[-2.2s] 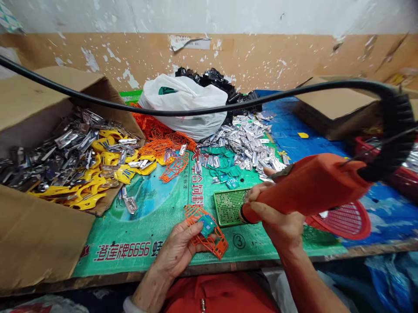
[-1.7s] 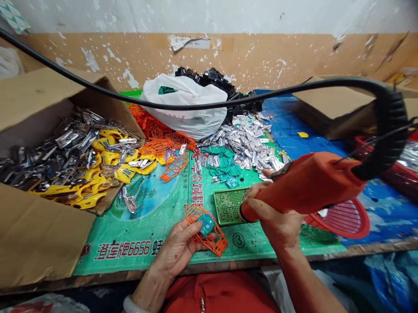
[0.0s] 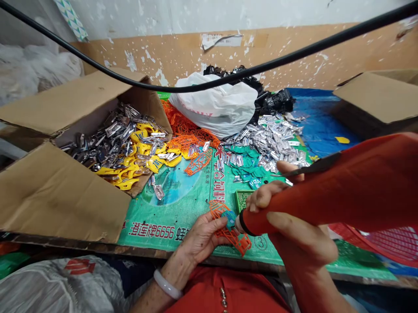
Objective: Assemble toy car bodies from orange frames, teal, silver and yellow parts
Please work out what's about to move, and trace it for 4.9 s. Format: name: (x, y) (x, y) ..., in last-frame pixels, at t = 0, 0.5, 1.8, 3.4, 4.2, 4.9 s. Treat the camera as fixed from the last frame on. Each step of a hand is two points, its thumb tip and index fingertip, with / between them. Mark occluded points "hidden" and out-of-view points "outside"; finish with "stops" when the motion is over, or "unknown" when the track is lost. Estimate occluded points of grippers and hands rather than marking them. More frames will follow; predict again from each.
orange electric screwdriver: (343, 190) (343, 190) hidden (326, 102) stops
orange car frame with teal roof: (230, 226) (229, 226) (219, 219) (192, 203) (208, 221) (207, 231)
silver side panel: (206, 146) (206, 146) (206, 146) (194, 152) (220, 216) (213, 226)
left hand: (230, 219)/(233, 212) (230, 220)/(234, 212) (217, 213)/(218, 201) (188, 197)/(192, 193) (207, 214)/(213, 203) (214, 211)/(224, 209)
right hand: (271, 210)/(282, 165) (265, 216)/(271, 173) unknown

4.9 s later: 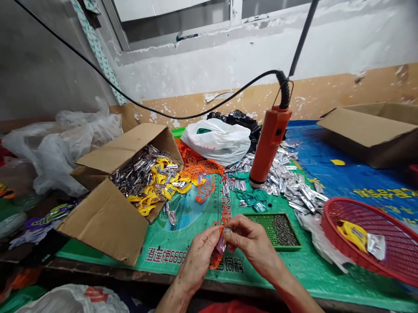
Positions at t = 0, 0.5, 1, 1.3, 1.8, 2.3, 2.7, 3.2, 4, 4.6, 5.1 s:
orange car frame with teal roof: (217, 248) (228, 231) (228, 232) (227, 231) (225, 228) (232, 225) (235, 230) (234, 231) (238, 239) (238, 239) (241, 241)
silver side panel: (221, 243) (235, 248) (236, 252) (236, 251) (232, 246) (225, 241) (234, 248) (233, 250) (235, 259) (240, 260) (242, 262)
left hand: (222, 229)/(231, 229) (230, 254)/(244, 238) (225, 251)/(240, 241) (224, 251)/(238, 241) (225, 249)/(233, 248) (218, 241)/(221, 226) (220, 245)/(228, 245) (223, 247)/(231, 249) (228, 254)/(237, 255) (232, 256)/(241, 257) (234, 262)/(246, 261)
right hand: (222, 233)/(224, 234) (236, 250)/(235, 248) (238, 252)/(240, 255) (237, 250)/(240, 253) (238, 242)/(231, 238) (241, 244)/(239, 242) (245, 249)/(244, 248) (246, 251)/(243, 248) (249, 259)/(245, 257) (243, 256)/(245, 257) (247, 260)/(249, 261)

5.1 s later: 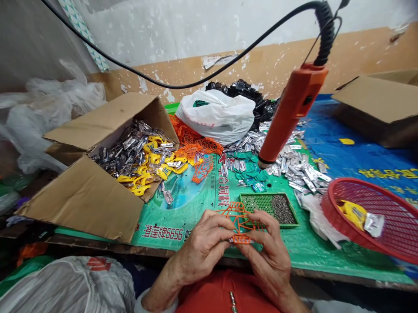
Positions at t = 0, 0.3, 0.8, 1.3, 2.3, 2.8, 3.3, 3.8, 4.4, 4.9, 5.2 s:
orange electric screwdriver: (291, 113) (291, 113) (291, 113) (291, 113) (294, 111) (306, 155) (300, 160) (299, 162) (326, 148) (310, 156) (305, 159)
orange car frame with teal roof: (238, 222) (232, 222) (227, 221) (228, 226) (220, 225) (223, 227) (224, 228) (225, 226) (228, 228) (227, 230) (226, 231)
silver side panel: (238, 242) (237, 241) (230, 231) (226, 231) (221, 219) (225, 219) (228, 218) (228, 217) (230, 219) stops
left hand: (230, 241)/(242, 241) (234, 244)/(241, 246) (231, 237)/(225, 241) (238, 236)/(232, 245) (228, 215)/(220, 226) (231, 216)/(227, 225) (234, 218)/(232, 225) (233, 217)/(234, 221) (236, 219)/(235, 221) stops
right hand: (242, 239)/(245, 240) (238, 243)/(243, 246) (229, 234)/(235, 239) (231, 229)/(237, 239) (256, 142)/(264, 127) (266, 171)/(271, 172) (264, 175)/(270, 174) (261, 177)/(268, 176) (272, 169)/(280, 162) (256, 184)/(264, 170) (251, 186)/(263, 162)

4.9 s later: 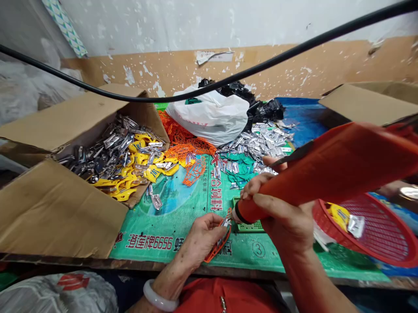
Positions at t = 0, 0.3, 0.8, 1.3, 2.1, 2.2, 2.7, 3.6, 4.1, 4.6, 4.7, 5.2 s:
orange electric screwdriver: (323, 172) (316, 174) (310, 176) (307, 182) (306, 174) (305, 174) (302, 176) (340, 162) (341, 161) (315, 168) (314, 169) (311, 173)
orange car frame with teal roof: (219, 238) (219, 239) (219, 242) (217, 243) (223, 234) (222, 234) (221, 226) (213, 212) (218, 228) (220, 228) (221, 228) (223, 224)
silver side panel: (226, 224) (226, 225) (225, 227) (223, 228) (223, 227) (223, 227) (223, 223) (221, 218) (222, 220) stops
left hand: (231, 227)/(228, 226) (231, 227)/(228, 228) (231, 230)/(229, 229) (230, 231)/(228, 230) (230, 224)/(226, 224) (230, 224)/(224, 220) (227, 225)/(222, 211) (219, 232)/(229, 224) (227, 233)/(226, 215) (230, 233)/(231, 219) stops
right hand: (254, 194)/(261, 178) (249, 196)/(261, 169) (241, 201)/(250, 193) (240, 205)/(248, 185) (261, 185)/(269, 185) (261, 185)/(268, 184) (259, 185)/(267, 184) (273, 178)/(279, 179) (277, 184)/(283, 162) (258, 193)/(267, 159) (257, 195)/(267, 160) (252, 198)/(262, 161)

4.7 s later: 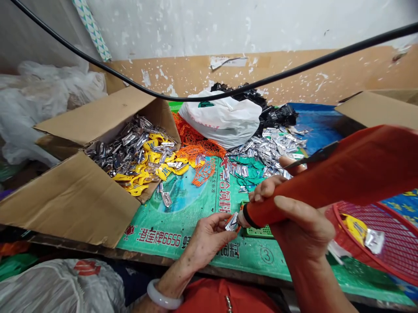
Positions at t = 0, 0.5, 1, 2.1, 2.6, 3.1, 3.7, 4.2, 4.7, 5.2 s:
orange electric screwdriver: hidden hidden hidden (324, 207) hidden (385, 164) (296, 144) stops
orange car frame with teal roof: (230, 229) (232, 226) (232, 227) (229, 234) (229, 221) (232, 227) (230, 214) (233, 222) (214, 219) (205, 220)
silver side panel: (233, 223) (232, 222) (232, 222) (230, 229) (231, 219) (229, 216) (217, 213) hidden hidden hidden
left hand: (240, 235)/(240, 221) (240, 234)/(239, 221) (240, 233)/(239, 221) (235, 234)/(235, 237) (234, 232)/(233, 215) (232, 219)/(228, 210) (218, 211)/(221, 203) (221, 222)/(218, 199) (203, 213)/(203, 213) (191, 210)/(198, 212)
right hand: (273, 197)/(283, 164) (268, 200)/(278, 165) (263, 203)/(271, 175) (240, 214)/(252, 208) (285, 195)/(300, 185) (288, 175)/(297, 174) (247, 217)/(242, 203) (239, 213)/(232, 209) (200, 162)/(202, 161) (193, 160)/(196, 159)

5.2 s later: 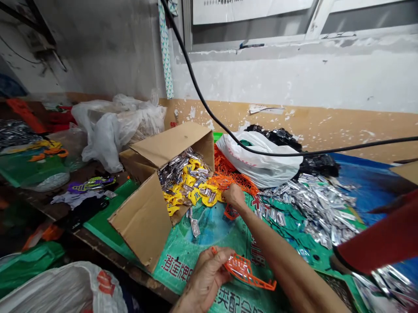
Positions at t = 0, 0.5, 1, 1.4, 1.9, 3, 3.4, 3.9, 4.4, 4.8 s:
orange car frame with teal roof: (243, 270) (240, 260) (237, 250) (251, 262) (261, 264) (282, 276) (285, 286) (281, 290) (284, 286) (283, 283)
silver side panel: (225, 197) (219, 199) (255, 225) (264, 265) (274, 272) (285, 303) outside outside (277, 311) (279, 311)
left hand: (230, 251)/(232, 255) (229, 246)/(227, 252) (220, 235)/(225, 236) (243, 250)/(248, 255) (236, 251)/(232, 237) (270, 299)/(285, 296) (273, 311)/(286, 306) outside/(280, 310) (269, 306)/(280, 296) (266, 303)/(281, 306)
right hand: (223, 190)/(226, 189) (218, 193)/(217, 194) (256, 229)/(256, 221) (273, 273)/(270, 267) (279, 276)/(276, 276) outside/(304, 309) outside outside/(295, 312) outside/(293, 312) outside/(290, 307)

